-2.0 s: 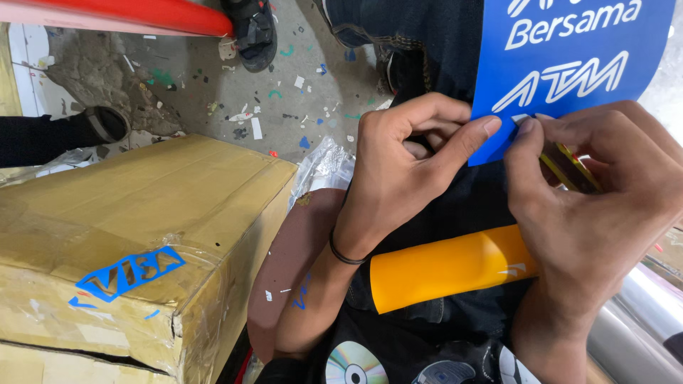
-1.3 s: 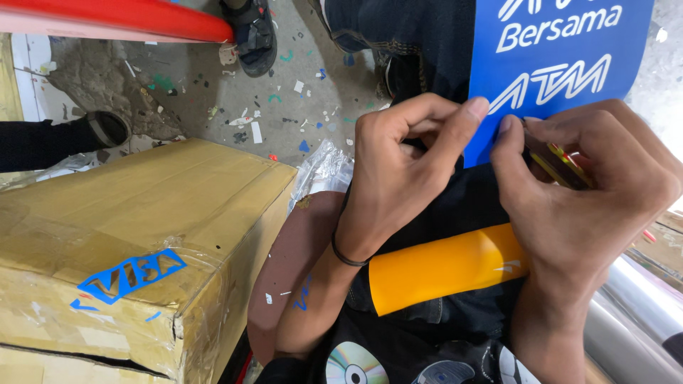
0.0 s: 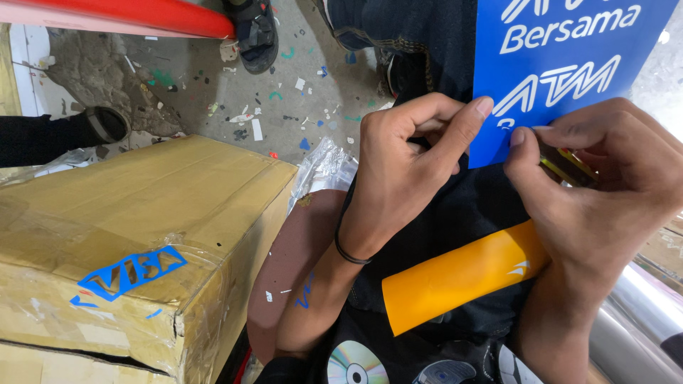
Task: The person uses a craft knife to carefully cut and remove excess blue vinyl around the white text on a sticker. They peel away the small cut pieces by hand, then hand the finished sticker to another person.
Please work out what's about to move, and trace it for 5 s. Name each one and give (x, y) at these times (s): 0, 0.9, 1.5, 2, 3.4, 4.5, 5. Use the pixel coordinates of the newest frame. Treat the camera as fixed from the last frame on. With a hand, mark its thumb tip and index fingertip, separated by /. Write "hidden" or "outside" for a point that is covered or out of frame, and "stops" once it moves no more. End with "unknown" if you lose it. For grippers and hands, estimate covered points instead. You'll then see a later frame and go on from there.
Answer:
blue ATM Bersama vinyl sticker sheet: (560, 64) (563, 68) (564, 69) (565, 68) (515, 9) (505, 64) (540, 92)
yellow and black craft knife: (563, 162) (564, 167) (569, 170) (570, 171) (581, 207) hidden (668, 232)
small blue vinyl letter B: hidden (507, 131) (511, 140) (514, 149) hidden hidden (605, 179)
left hand: (486, 110)/(480, 129) (486, 110)/(479, 131) (486, 112)/(480, 129) (487, 112)/(481, 130) (437, 71)/(436, 48) (429, 99)/(431, 68) (469, 143)/(469, 112)
right hand: (525, 139)/(545, 148) (521, 141)/(547, 159) (523, 149)/(553, 158) (526, 149)/(558, 159) (548, 158)/(566, 186) (453, 211)/(481, 230) (633, 185)/(643, 186)

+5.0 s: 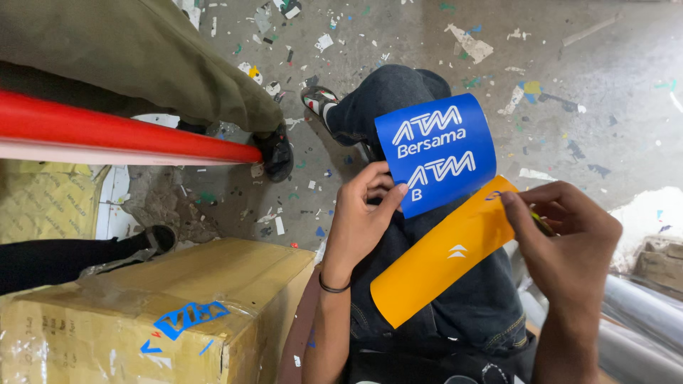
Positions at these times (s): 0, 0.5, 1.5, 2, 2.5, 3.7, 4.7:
blue ATM Bersama vinyl sticker sheet: (438, 153) (437, 152) (417, 145) (426, 142) (431, 141) (434, 142) (427, 109)
yellow and black craft knife: (540, 222) (561, 245) (537, 260) (538, 262) (516, 257) (460, 194) (461, 168)
small blue vinyl letter B: (492, 196) (513, 223) (493, 241) (489, 239) (470, 241) (402, 186) (426, 185)
left hand: (405, 188)/(403, 171) (410, 180)/(394, 146) (401, 178)/(373, 153) (429, 199)/(380, 150) (464, 239)/(435, 156) (402, 186)/(382, 142) (432, 183)/(412, 132)
right hand: (507, 196)/(515, 196) (528, 224)/(536, 222) (506, 240)/(515, 239) (504, 238)/(512, 235) (485, 242)/(495, 236) (452, 196)/(448, 177) (434, 153)/(442, 149)

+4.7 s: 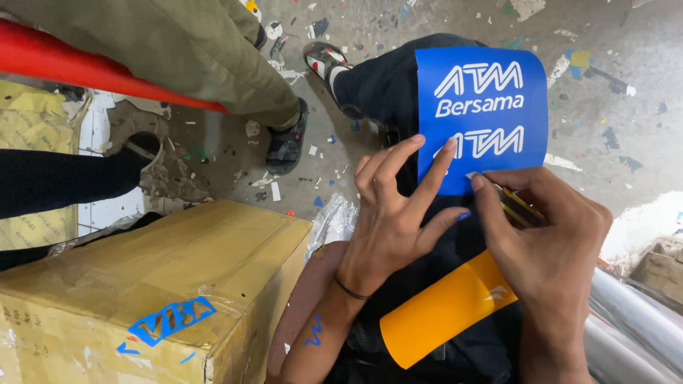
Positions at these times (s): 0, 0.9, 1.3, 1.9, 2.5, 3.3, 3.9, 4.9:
blue ATM Bersama vinyl sticker sheet: (480, 117) (489, 114) (491, 114) (498, 115) (500, 114) (496, 113) (499, 112) hidden
left hand: (469, 210)/(456, 148) (448, 202)/(458, 165) stops
right hand: (480, 180)/(492, 174) (476, 172)/(491, 174) (477, 172)/(491, 181) (476, 171)/(490, 180) (477, 167)/(492, 178) (474, 171)/(488, 177) (476, 166)/(490, 180) (480, 171)/(490, 180)

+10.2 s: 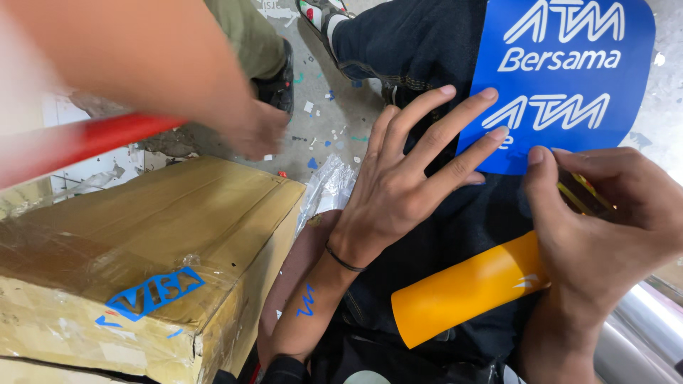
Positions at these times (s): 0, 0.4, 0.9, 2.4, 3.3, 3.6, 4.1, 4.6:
blue ATM Bersama vinyl sticker sheet: (561, 75) (570, 89) (675, 168) (675, 168) (675, 168) (675, 168) (675, 168) (631, 33)
yellow and black craft knife: (582, 192) (624, 209) outside hidden (552, 340) (567, 333) hidden hidden
curled orange vinyl sheet: (472, 289) (472, 289) (472, 289) (472, 289) (472, 289) (472, 289) (532, 279) (438, 322)
small blue vinyl letter B: hidden hidden hidden (529, 292) (545, 316) (535, 303) hidden hidden
small blue vinyl letter e: (519, 161) (558, 166) (634, 232) (509, 326) (501, 325) (504, 336) hidden hidden
left hand: (483, 179)/(505, 132) (472, 185)/(497, 144) (426, 240)/(474, 241) (516, 279)/(545, 238) (544, 308)/(531, 249) (538, 295)/(521, 226) (465, 326)/(484, 256) (616, 197)/(594, 99)
right hand: (542, 157)/(558, 169) (582, 169)/(606, 184) (663, 233)/outside (553, 316)/(578, 328) (506, 327)/(559, 339) (539, 326)/(585, 325) (605, 271)/(624, 241) (550, 323)/(543, 296)

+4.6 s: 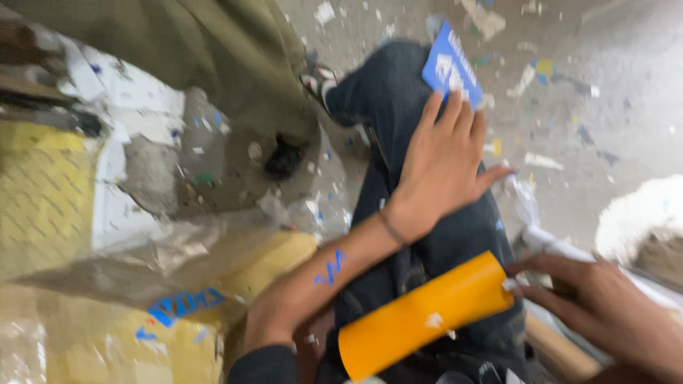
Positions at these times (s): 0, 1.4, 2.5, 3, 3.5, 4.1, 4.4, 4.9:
blue ATM Bersama vinyl sticker sheet: (454, 69) (439, 172) (441, 158) (428, 145) (429, 140) (434, 118) (439, 116) (432, 112)
yellow and black craft knife: hidden (513, 190) (512, 211) (497, 188) (501, 188) (486, 197) (488, 181) (482, 176)
small blue vinyl letter B: hidden hidden (423, 185) (403, 154) (423, 187) (437, 152) (418, 163) (428, 151)
small blue vinyl letter e: hidden hidden hidden (391, 171) (407, 170) (427, 169) (414, 183) (419, 172)
left hand: (511, 171)/(475, 112) (421, 187)/(437, 153) (420, 185)/(416, 120) (402, 156)/(377, 119) (420, 189)/(428, 140) (435, 156)/(427, 114) (418, 166)/(434, 139) (427, 153)/(423, 121)
right hand: (523, 299)/(516, 280) (474, 200)/(463, 180) (472, 205)/(485, 182) (460, 187)/(460, 160) (460, 183)/(467, 159) (471, 202)/(471, 184) (468, 176)/(467, 162) (455, 163)/(469, 159)

